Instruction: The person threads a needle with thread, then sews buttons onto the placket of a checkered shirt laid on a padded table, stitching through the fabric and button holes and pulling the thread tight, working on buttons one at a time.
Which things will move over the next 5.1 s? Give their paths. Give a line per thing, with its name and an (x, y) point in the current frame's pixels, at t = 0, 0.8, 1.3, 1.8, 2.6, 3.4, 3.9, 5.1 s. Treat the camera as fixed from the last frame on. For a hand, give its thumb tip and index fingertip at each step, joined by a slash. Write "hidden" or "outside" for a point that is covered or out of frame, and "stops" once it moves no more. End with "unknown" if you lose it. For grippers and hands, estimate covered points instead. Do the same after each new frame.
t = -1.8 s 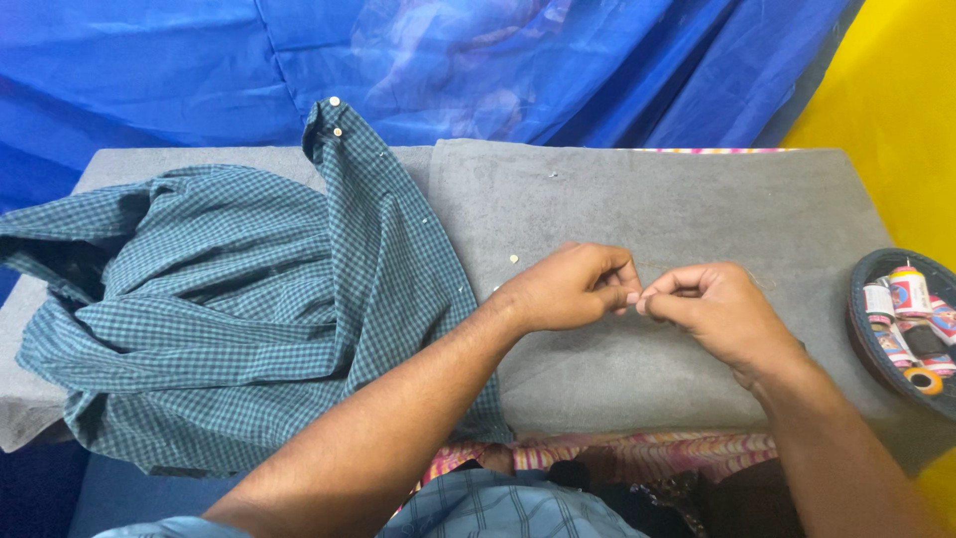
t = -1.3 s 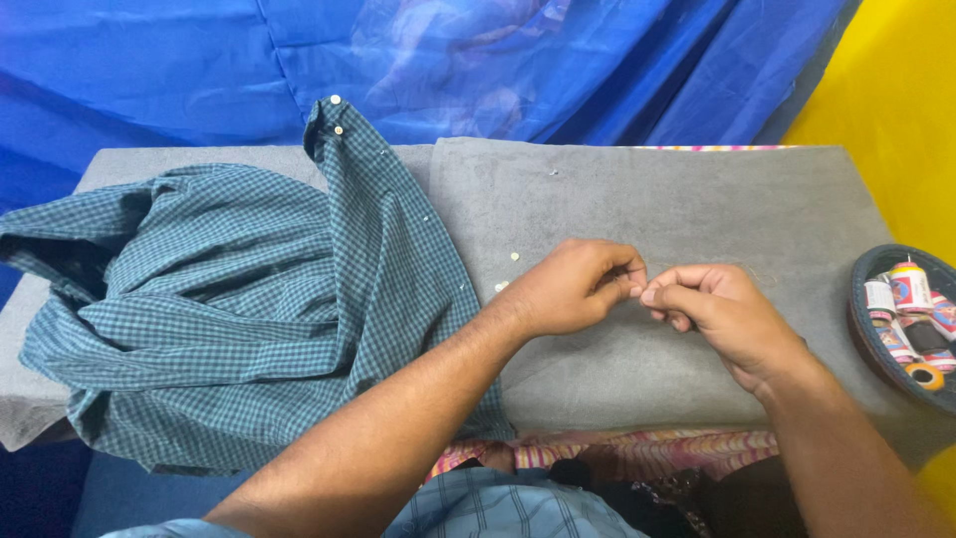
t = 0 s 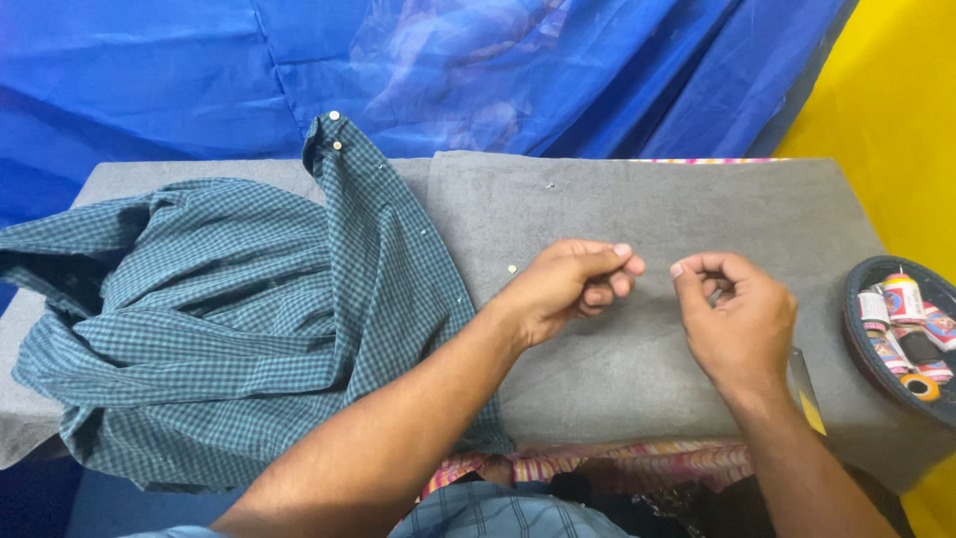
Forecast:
needle with yellow thread: (659, 269) (636, 285) (617, 288) (637, 296) (658, 276) (661, 248) (665, 247) (653, 264)
left hand: (623, 249)/(638, 271) (626, 278)/(634, 292) (611, 281)/(611, 293) (632, 292)/(632, 305) (639, 272)/(645, 269) (642, 243)/(649, 247) stops
right hand: (681, 269)/(687, 268) (640, 302)/(642, 298) (630, 317)/(633, 317) (642, 289)/(635, 296) (674, 273)/(665, 276) (674, 262)/(670, 234) (680, 247)/(676, 239) (650, 296)/(651, 289)

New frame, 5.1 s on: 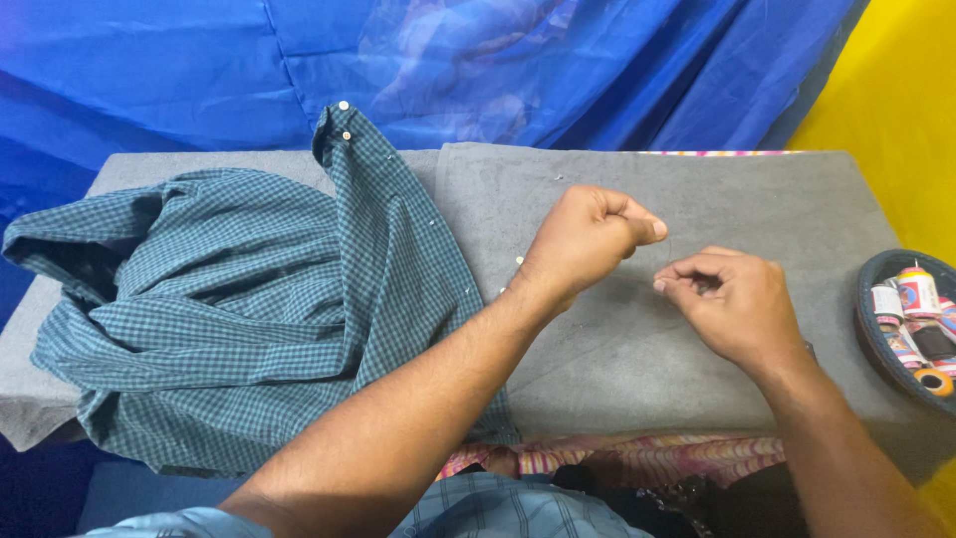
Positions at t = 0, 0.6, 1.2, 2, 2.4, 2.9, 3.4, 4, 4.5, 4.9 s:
blue checkered shirt: (278, 314) (278, 314) (278, 314) (278, 314) (278, 314) (278, 314) (278, 314) (278, 314) (278, 314) (304, 319)
needle with yellow thread: (668, 251) (689, 232) (667, 209) (593, 205) (599, 180) (612, 174) (624, 188) (641, 190) (743, 269) (716, 266)
left hand: (662, 227)/(662, 235) (638, 224)/(638, 233) (659, 194)/(667, 204) (439, 111)/(443, 116) (361, 96)/(367, 94) (319, 103)/(331, 104) (307, 127)/(312, 130) (304, 136)/(309, 139) (342, 81)/(304, 51) (381, 136)/(373, 113)
right hand: (663, 285)/(664, 278) (778, 244)/(754, 269) (711, 231)/(669, 222) (727, 230)/(711, 249) (803, 207)/(785, 224) (859, 199)/(856, 223) (898, 202)/(877, 221) (951, 213)/(947, 208) (886, 202)/(872, 212) (752, 261)/(770, 261)

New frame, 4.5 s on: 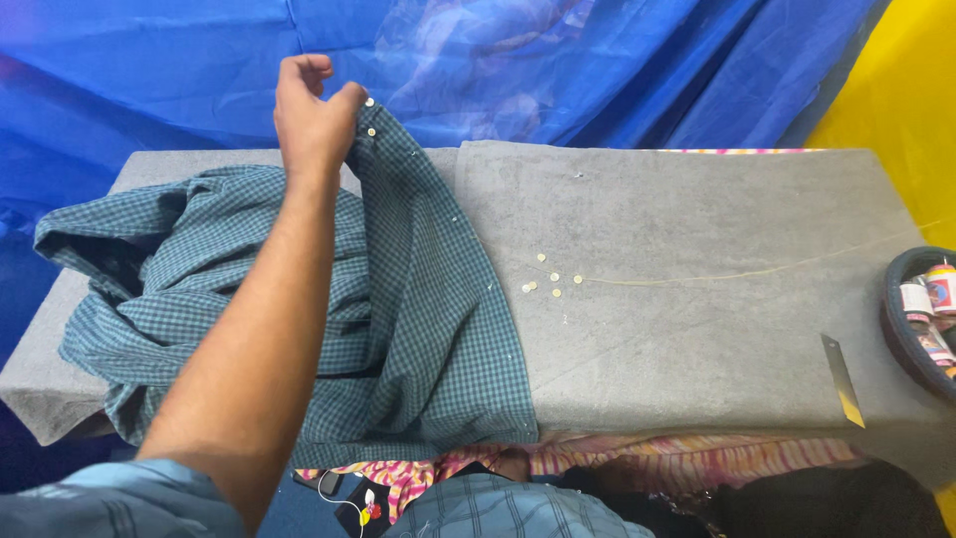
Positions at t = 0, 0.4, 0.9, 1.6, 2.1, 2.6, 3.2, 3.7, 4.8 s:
blue checkered shirt: (306, 311) (309, 308) (308, 306) (314, 296) (312, 288) (312, 290) (306, 292) (304, 303) (301, 298)
needle with yellow thread: (762, 272) (728, 267) (712, 260) (737, 294) stops
left hand: (355, 86)/(321, 59) (393, 138)/(386, 116) (409, 173)/(412, 152) (560, 195)/(562, 175) (573, 214)/(567, 206) (563, 209)/(567, 188) (547, 195)/(544, 186) (554, 205)/(545, 200) (549, 188)/(534, 174)
right hand: (918, 201)/(902, 212) (769, 263)/(790, 263) (754, 270)/(741, 248) (575, 251)/(572, 213) (586, 225)/(580, 225) (587, 225)/(584, 220) (573, 214)/(574, 184) (580, 210)/(568, 223) (619, 149)/(586, 186)

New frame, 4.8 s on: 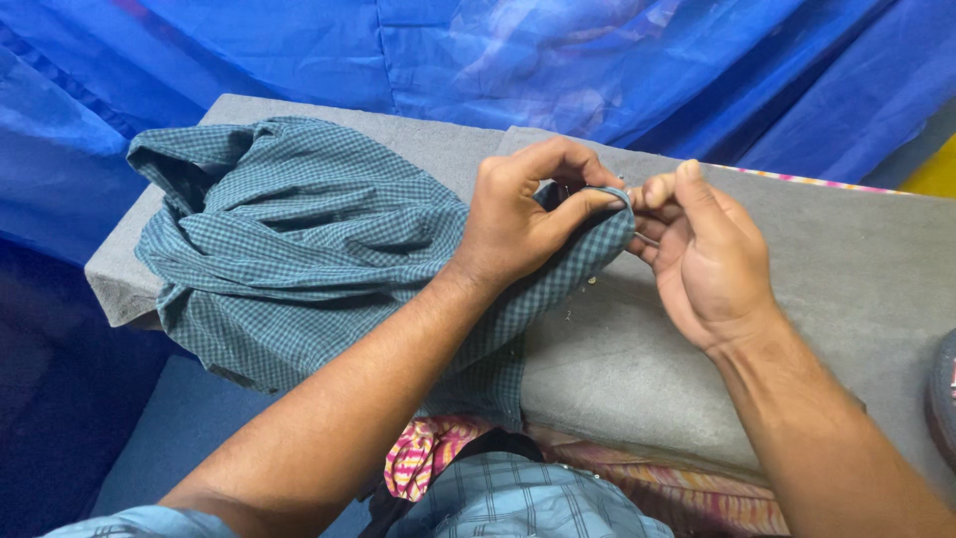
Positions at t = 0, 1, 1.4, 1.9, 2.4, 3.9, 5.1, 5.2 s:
blue checkered shirt: (353, 262) (312, 247) (310, 247) (309, 244) (316, 241) stops
left hand: (612, 192)/(600, 176) (564, 218)/(575, 223) (559, 180)/(563, 211) (549, 194)/(564, 190) (554, 192)/(558, 204) (587, 194)/(581, 184) (597, 218)/(589, 194) (596, 224)/(588, 201)
right hand: (694, 163)/(652, 197) (590, 196)/(584, 195) (564, 214)/(571, 200) (541, 248)/(540, 223) (556, 235)/(550, 216) (634, 193)/(618, 196) (611, 221)/(619, 220) (609, 231)/(616, 228)

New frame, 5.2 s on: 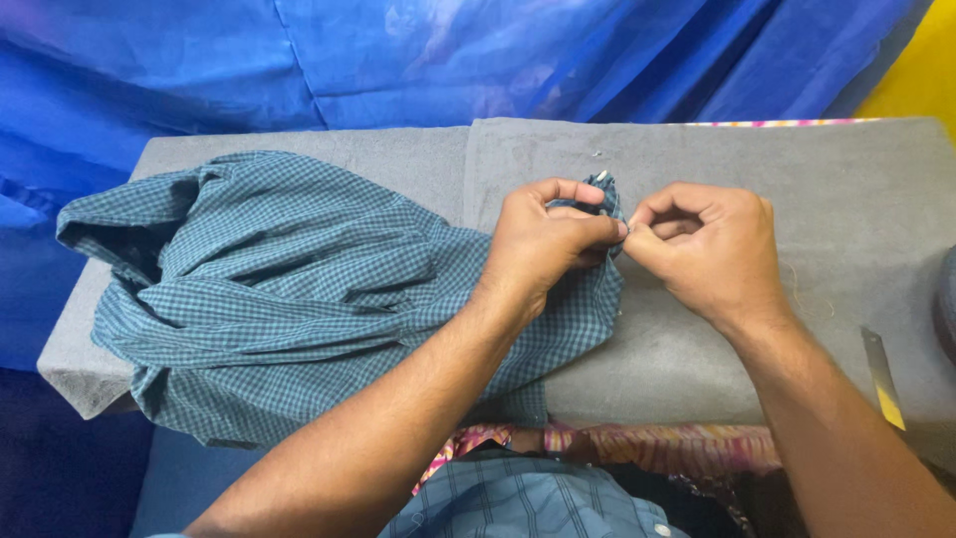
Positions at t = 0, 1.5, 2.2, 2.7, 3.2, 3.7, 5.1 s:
blue checkered shirt: (326, 296) (320, 291) (334, 295) (363, 289) (364, 274) (366, 289) (350, 293)
left hand: (616, 224)/(599, 199) (615, 221)/(589, 191) (621, 222)/(580, 201) (604, 207)/(594, 183) (558, 257)/(564, 248) (435, 231)/(435, 220) (512, 306)/(536, 250)
right hand: (631, 230)/(637, 225) (637, 225)/(637, 215) (653, 230)/(646, 234) (636, 249)/(630, 233) (622, 315)/(590, 297) (644, 279)/(639, 258) (611, 302)/(616, 246)

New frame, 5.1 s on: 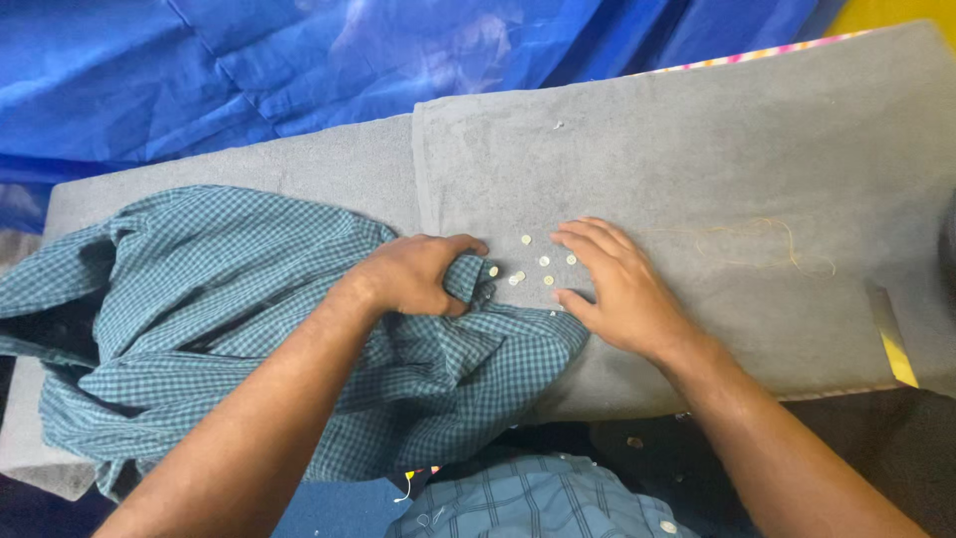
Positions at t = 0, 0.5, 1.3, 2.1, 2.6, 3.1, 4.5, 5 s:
blue checkered shirt: (284, 336) (280, 335) (264, 333) (264, 338) (276, 349) stops
small white button: (526, 239) (523, 238) (567, 259) (589, 258) hidden hidden hidden hidden
small white button: (544, 260) (556, 263) (576, 267) (602, 267) hidden hidden hidden hidden
small white button: (571, 259) (571, 259) (571, 259) (571, 259) (566, 274) (561, 288) (497, 288) (485, 275)
small white button: (520, 275) (520, 275) (565, 271) (598, 284) stops
left hand: (458, 316)/(479, 248) (459, 315)/(478, 244) (447, 305)/(461, 261) (468, 272)/(464, 229) (514, 236)/(541, 191) (489, 215)/(492, 185) (551, 228)/(548, 192) (546, 214)/(533, 189)
right hand: (559, 295)/(556, 235) (518, 301)/(512, 246) (552, 282)/(540, 253) (614, 291)/(610, 247) (601, 288)/(594, 268) (599, 255)/(592, 246) (570, 227)/(563, 208) (561, 211)/(555, 199)

